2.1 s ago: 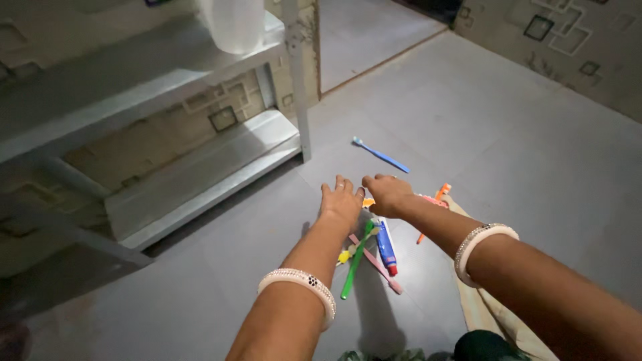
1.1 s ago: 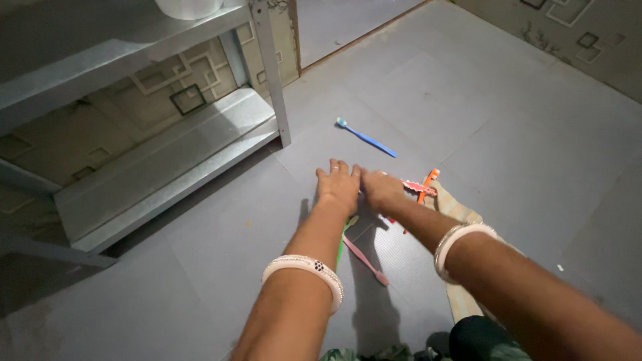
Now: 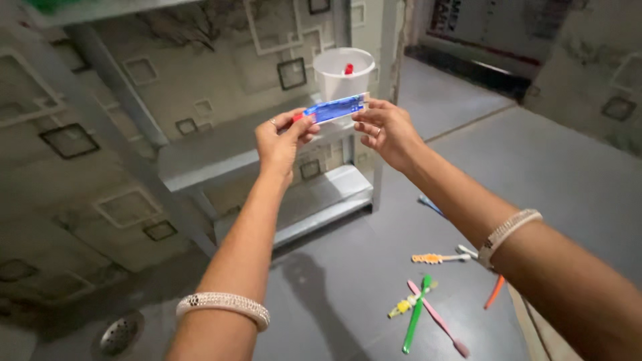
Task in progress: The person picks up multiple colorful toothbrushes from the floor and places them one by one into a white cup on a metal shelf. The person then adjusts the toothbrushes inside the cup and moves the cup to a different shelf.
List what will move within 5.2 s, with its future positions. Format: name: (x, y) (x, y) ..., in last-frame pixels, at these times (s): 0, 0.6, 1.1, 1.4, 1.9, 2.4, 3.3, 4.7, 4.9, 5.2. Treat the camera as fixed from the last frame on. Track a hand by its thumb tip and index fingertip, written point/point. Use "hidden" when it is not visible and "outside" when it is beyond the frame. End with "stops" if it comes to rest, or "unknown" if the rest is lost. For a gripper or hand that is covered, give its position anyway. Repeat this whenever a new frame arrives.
blue toothpaste tube with red cap: (334, 108) (314, 46) (327, 58) (328, 66) (330, 69) (330, 69) (330, 69) (335, 67) stops
left hand: (307, 118)/(306, 111) (305, 51)/(299, 30) (323, 61)/(329, 46) (324, 68)/(327, 59) (327, 75)/(328, 46) (331, 84)/(329, 49) (337, 101)/(319, 48) (338, 99)/(316, 44) (339, 101)/(315, 46) (339, 108)/(310, 52)
right hand: (363, 115)/(362, 103) (359, 74)/(357, 40) (360, 88)/(345, 58) (360, 85)/(346, 55) (358, 77)/(350, 50) (359, 83)/(346, 47) (359, 88)/(342, 75) (344, 72)/(330, 63) (345, 64)/(332, 60) (355, 66)/(338, 54)

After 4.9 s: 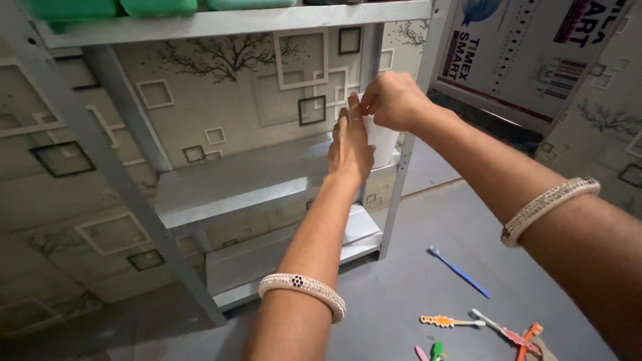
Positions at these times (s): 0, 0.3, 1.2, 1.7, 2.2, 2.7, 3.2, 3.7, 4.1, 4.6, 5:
plain orange toothbrush: (528, 341) (528, 341) (528, 341) (528, 341) (528, 341) (528, 341) (528, 341) (519, 353) (527, 357) (510, 312) (496, 239)
left hand: (369, 150)/(350, 93) (369, 158)/(344, 98) (399, 276)/(401, 238) (434, 312)/(440, 281) (442, 299)/(445, 273) (438, 297)/(439, 276) (503, 326)/(497, 297) (501, 328)/(492, 299) (501, 331)/(493, 302) (495, 307)/(488, 287) (477, 256)/(472, 242)
right hand: (380, 113)/(365, 108) (392, 117)/(374, 103) (439, 238)/(420, 221) (480, 290)/(459, 273) (487, 297)/(470, 284) (471, 289)/(470, 287) (512, 325)/(521, 322) (503, 305)/(513, 309) (508, 327)/(521, 315) (500, 289)/(503, 289) (474, 241)/(474, 234)

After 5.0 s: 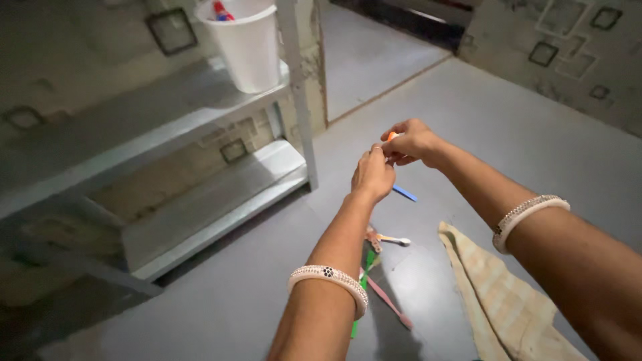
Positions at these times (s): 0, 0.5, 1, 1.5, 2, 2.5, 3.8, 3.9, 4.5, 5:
plain orange toothbrush: (390, 140) (314, 105) outside outside outside outside (209, 11) stops
left hand: (387, 163)/(383, 150) (312, 133)/(313, 120) (231, 69)/(209, 31) (206, 39)/(196, 4) (217, 64)/(203, 18) (232, 70)/(202, 15) (233, 75)/(203, 22) (229, 71)/(206, 24) (229, 69)/(206, 32) (231, 74)/(205, 34)
right hand: (383, 149)/(385, 141) (309, 108)/(320, 102) outside outside outside (226, 14)/(226, 4) (219, 18)/(217, 8) (220, 23)/(221, 15) (207, 26)/(219, 11) (215, 31)/(218, 14)

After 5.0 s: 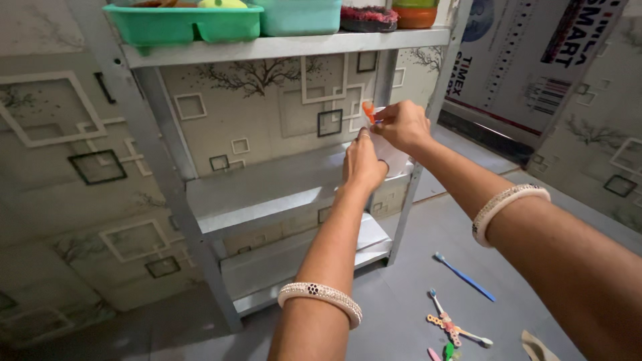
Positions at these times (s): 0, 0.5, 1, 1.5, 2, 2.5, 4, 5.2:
green toothbrush: (448, 352) (448, 352) (448, 352) (448, 352) (448, 352) outside (451, 239) (422, 97)
left hand: (379, 161)/(366, 130) (399, 193)/(389, 160) (419, 287)/(422, 256) (422, 335)/(426, 317) (428, 353)/(428, 337) (427, 360)/(421, 336) (440, 258)/(430, 249) (373, 149)/(368, 108)
right hand: (374, 129)/(378, 118) (423, 164)/(413, 150) (456, 268)/(433, 253) (467, 330)/(450, 323) (460, 346)/(446, 344) (446, 353)/(440, 348) (451, 235)/(461, 214) (427, 93)/(427, 87)

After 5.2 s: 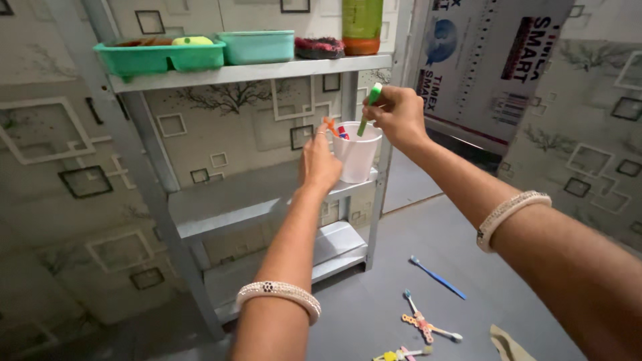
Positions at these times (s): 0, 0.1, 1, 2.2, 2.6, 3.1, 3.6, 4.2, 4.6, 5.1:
green toothbrush: (367, 111) (363, 117) (340, 129) (344, 134) stops
blue toothbrush: (438, 278) (438, 278) (438, 278) (438, 278) (438, 278) (438, 278) (450, 292) (411, 269) (394, 257) (382, 268)
left hand: (332, 156)/(326, 123) (335, 158)/(326, 119) (342, 166)/(325, 128) (413, 266)/(416, 250) (416, 283)/(414, 264) (416, 288)/(414, 267) (421, 290)/(417, 269) (397, 269)/(396, 264) (387, 258)/(385, 257) (364, 250)/(363, 248)
right hand: (366, 108)/(367, 103) (364, 113)/(363, 109) (351, 138)/(351, 133) (430, 254)/(423, 243) (447, 270)/(438, 259) (433, 277)/(429, 258) (430, 283)/(431, 275) (421, 277)/(416, 273) (401, 264)/(398, 263) (378, 266)/(378, 262)

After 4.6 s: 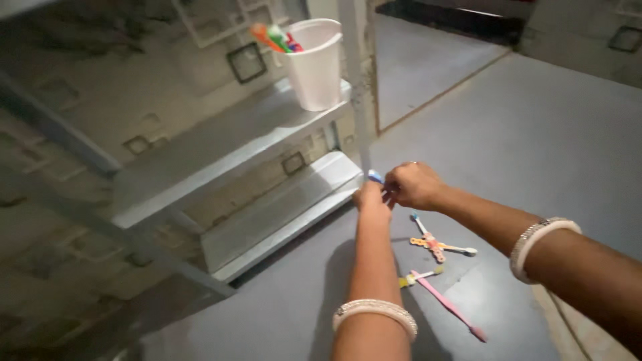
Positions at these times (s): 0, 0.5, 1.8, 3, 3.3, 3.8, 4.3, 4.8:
blue toothbrush: (385, 185) (370, 201) outside (292, 40) (291, 40) (293, 43) (282, 45) (284, 38)
left hand: (380, 183)/(379, 182) (349, 183)/(348, 181) (256, 66)/(277, 72) (270, 47)/(282, 51) (273, 41)/(292, 48) (273, 46)/(293, 53) (272, 45)/(287, 46) (268, 42)/(297, 57)
right hand: (393, 191)/(390, 190) (362, 204)/(361, 199) outside (298, 49)/(292, 20) (300, 51)/(292, 24) (303, 56)/(290, 23) (287, 64)/(281, 21) (289, 45)/(280, 24)

